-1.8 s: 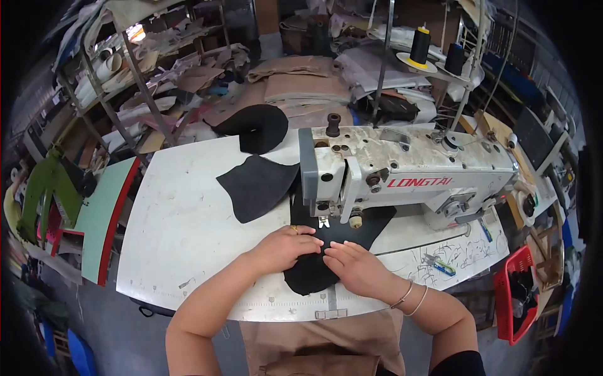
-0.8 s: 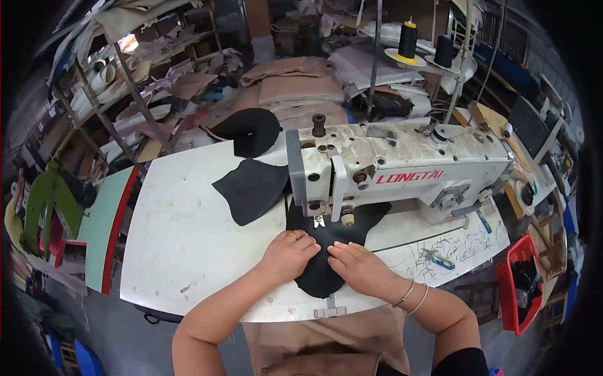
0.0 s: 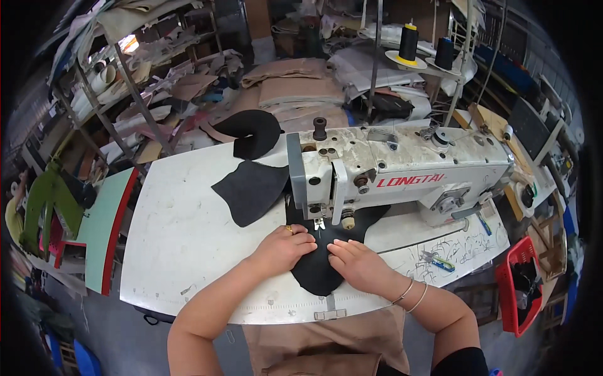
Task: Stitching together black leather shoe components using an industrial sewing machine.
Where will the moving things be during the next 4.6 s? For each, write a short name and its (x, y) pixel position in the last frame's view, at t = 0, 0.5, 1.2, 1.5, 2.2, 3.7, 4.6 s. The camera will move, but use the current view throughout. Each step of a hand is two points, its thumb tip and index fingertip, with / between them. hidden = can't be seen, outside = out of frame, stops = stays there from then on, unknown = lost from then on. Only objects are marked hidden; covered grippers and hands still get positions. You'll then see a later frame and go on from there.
black leather shoe upper: (323, 243) (323, 241) (322, 240) (321, 241) (321, 233) (285, 205) (284, 207)
left hand: (305, 250)/(313, 246) (308, 251)/(318, 245) (300, 241)/(312, 235) (299, 239)/(312, 233) (301, 230)/(310, 225) (322, 247)/(323, 240) (312, 259)/(318, 252)
right hand: (341, 268)/(334, 258) (340, 265)/(335, 256) (346, 248)/(342, 241) (347, 240)/(345, 237) (369, 214)/(368, 200) (357, 213)/(354, 202) (340, 257)/(337, 253)

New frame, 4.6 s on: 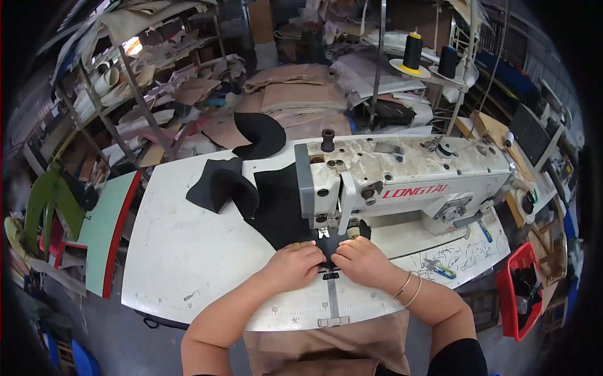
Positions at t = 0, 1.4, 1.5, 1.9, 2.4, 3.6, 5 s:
black leather shoe upper: (288, 214) (290, 218) (290, 217) (288, 212) (287, 209) (285, 192) (281, 188)
left hand: (315, 267)/(321, 260) (313, 277)/(320, 270) (314, 275)/(320, 267) (311, 270)/(320, 261) (311, 270)/(319, 264) (303, 249)/(313, 242) (300, 241)/(314, 234)
right hand: (343, 264)/(340, 261) (346, 268)/(337, 263) (345, 271)/(336, 264) (343, 266)/(338, 260) (344, 266)/(338, 259) (348, 236)/(349, 219) (451, 241)/(460, 225)

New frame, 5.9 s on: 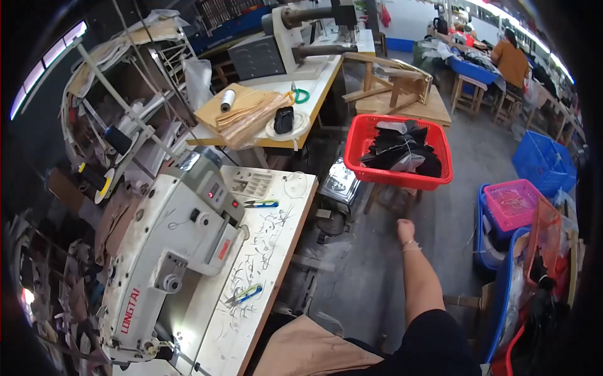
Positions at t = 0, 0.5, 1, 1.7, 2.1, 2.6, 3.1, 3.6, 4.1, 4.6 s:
large bundle of black and grey leather pieces: (403, 149) (403, 149) (406, 149) (403, 126) outside outside outside outside stops
blue and green thread snips: (245, 295) (245, 295) (245, 295) (245, 295) (245, 295) (245, 295) (245, 295) (246, 277) (203, 365) outside
white tie string: (408, 146) (408, 146) (414, 141) hidden hidden outside outside outside outside outside
left hand: outside/(167, 374) outside outside outside outside outside outside outside outside outside
right hand: (404, 220)/(405, 221) (394, 191)/(394, 195) (414, 163)/(408, 148) (445, 143)/(445, 115) outside outside outside (252, 276)/(243, 267) (201, 357)/(208, 361) outside

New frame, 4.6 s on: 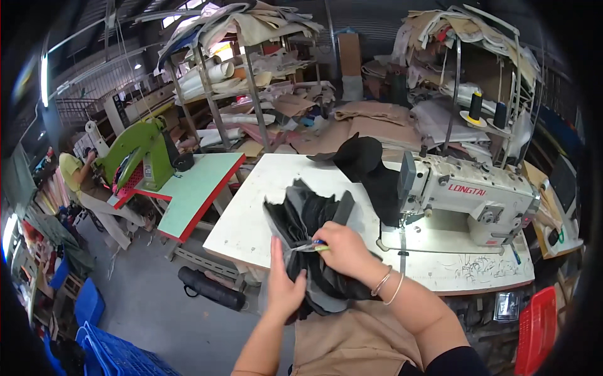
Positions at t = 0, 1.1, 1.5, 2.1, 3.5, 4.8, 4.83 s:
large bundle of black and grey leather pieces: (316, 246) (300, 252) (297, 257) (289, 244) (297, 237) (301, 197) (301, 197)
blue and green thread snips: (313, 246) (291, 161) (261, 181) (341, 204) (368, 211) stops
white tie string: (300, 248) (292, 199) hidden hidden hidden hidden hidden
left hand: (303, 269)/(277, 238) (311, 272)/(300, 224) (313, 279)/(309, 240) (270, 270)/(240, 227) (289, 252)/(248, 228) (342, 248)/(323, 220) (352, 260)/(336, 231)
right hand: (318, 243)/(317, 236) (283, 168)/(288, 169) (271, 181)/(276, 177) (344, 208)/(344, 207) (334, 226)/(317, 232) (360, 235)/(362, 222) (358, 238)/(361, 224)

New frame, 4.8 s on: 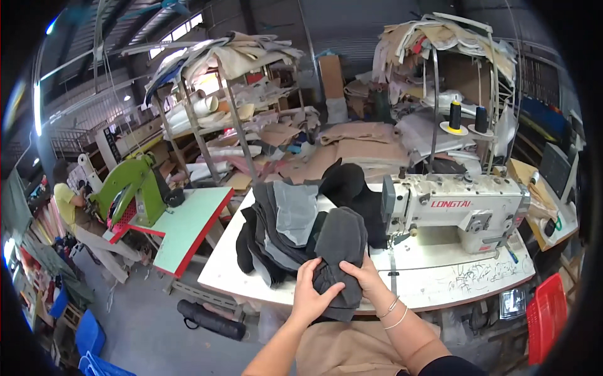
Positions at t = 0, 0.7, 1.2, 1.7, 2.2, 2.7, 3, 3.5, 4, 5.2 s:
small stack of black leather pieces: (340, 252) (363, 272) (362, 268) (360, 270) (373, 270) (383, 272) (393, 274) (405, 280) (402, 276) (398, 289)
small stack of black leather pieces: hidden (331, 277) (331, 277) (331, 277) (336, 270) (342, 268) (342, 270) (349, 274) stops
left hand: (339, 286)/(320, 259) (381, 322)/(370, 291) (384, 306)/(361, 273) (366, 288)/(352, 275) (335, 291)/(327, 273) (349, 304)/(357, 286) (347, 294)/(346, 279) (344, 295)/(333, 290) (396, 313)/(396, 295) (392, 306)/(384, 288)
right hand: (343, 264)/(346, 249) (371, 278)/(373, 263) (380, 273)/(374, 266) (364, 303)/(371, 271) (380, 289)/(377, 271) (391, 295)/(387, 273) (403, 298)/(399, 275) (408, 308)/(408, 285) (401, 307)/(400, 289) (524, 271)/(526, 272)

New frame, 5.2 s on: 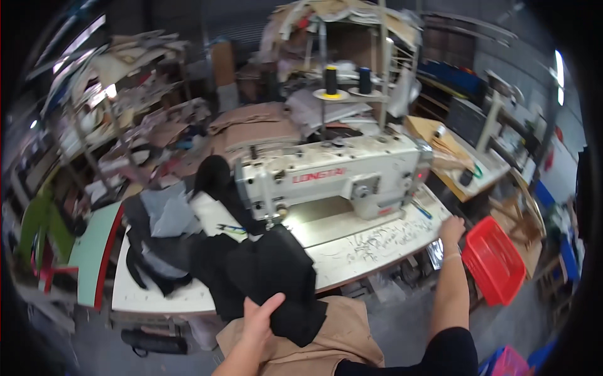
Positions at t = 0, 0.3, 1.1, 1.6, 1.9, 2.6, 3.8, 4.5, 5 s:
large bundle of black and grey leather pieces: (165, 237) (165, 237) (165, 237) (165, 237) (165, 237) (165, 237) (165, 237) (173, 235) (185, 231)
small stack of black leather pieces: (278, 280) (292, 283) (316, 291) (452, 203) (430, 200) (429, 207) stops
small stack of black leather pieces: (219, 273) (219, 273) (219, 273) (219, 273) (228, 276) (261, 288) hidden hidden hidden
left hand: (283, 296)/(272, 277) (299, 297)/(290, 279) (315, 306)/(305, 293) (300, 315)/(299, 295) (227, 282)/(198, 272) (256, 312)/(250, 286) (141, 261)/(133, 253) (210, 272)/(192, 243) (152, 259)/(127, 265)
right hand: (448, 224)/(450, 224) (407, 224)/(407, 225) (323, 348)/(307, 324) (450, 210)/(446, 207) (438, 195)/(453, 192) (263, 306)/(243, 281) (379, 214)/(383, 206) (185, 219)/(186, 216) (203, 211)/(200, 205)

